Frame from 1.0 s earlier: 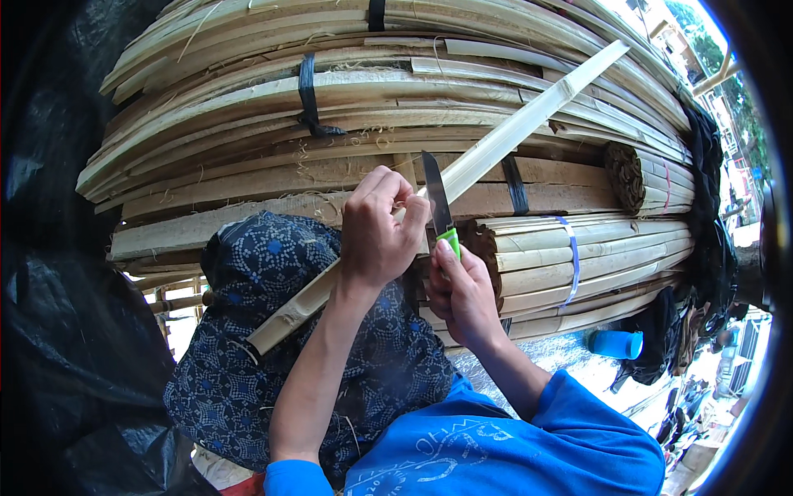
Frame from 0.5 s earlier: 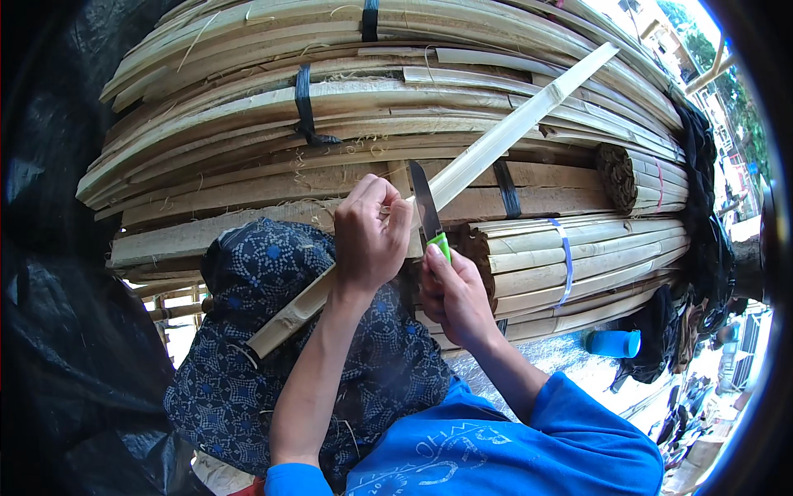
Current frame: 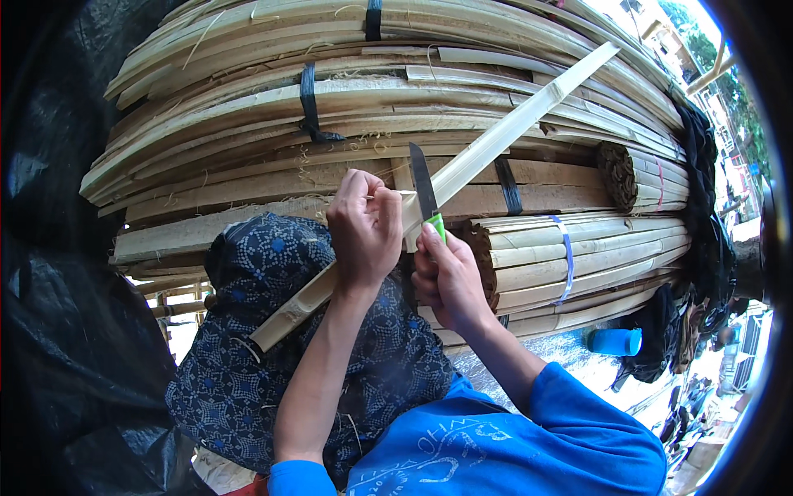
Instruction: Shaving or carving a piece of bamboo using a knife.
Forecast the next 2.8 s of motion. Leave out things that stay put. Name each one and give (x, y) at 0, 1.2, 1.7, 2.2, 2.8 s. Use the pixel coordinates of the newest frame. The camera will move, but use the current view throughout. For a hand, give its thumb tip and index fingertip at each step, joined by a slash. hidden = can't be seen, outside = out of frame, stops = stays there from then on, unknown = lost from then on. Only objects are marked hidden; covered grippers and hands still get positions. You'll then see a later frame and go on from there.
knife with green handle: (428, 201) (485, 176) (378, 243) (391, 234) (395, 242)
long pale bamboo strip: (449, 182) (411, 222) (368, 255) (363, 250) (361, 255)
thin curled bamboo shaving: (396, 193) (117, 308) hidden hidden hidden
left hand: (378, 183)/(380, 200) (123, 323)/(120, 314) (246, 344)/(234, 332) (308, 396)/(300, 388) (332, 391)/(328, 390)
right hand: (428, 228)/(427, 255) (498, 197)/(480, 204) (401, 266)/(389, 274) (410, 255)/(396, 266) (413, 262)/(397, 275)

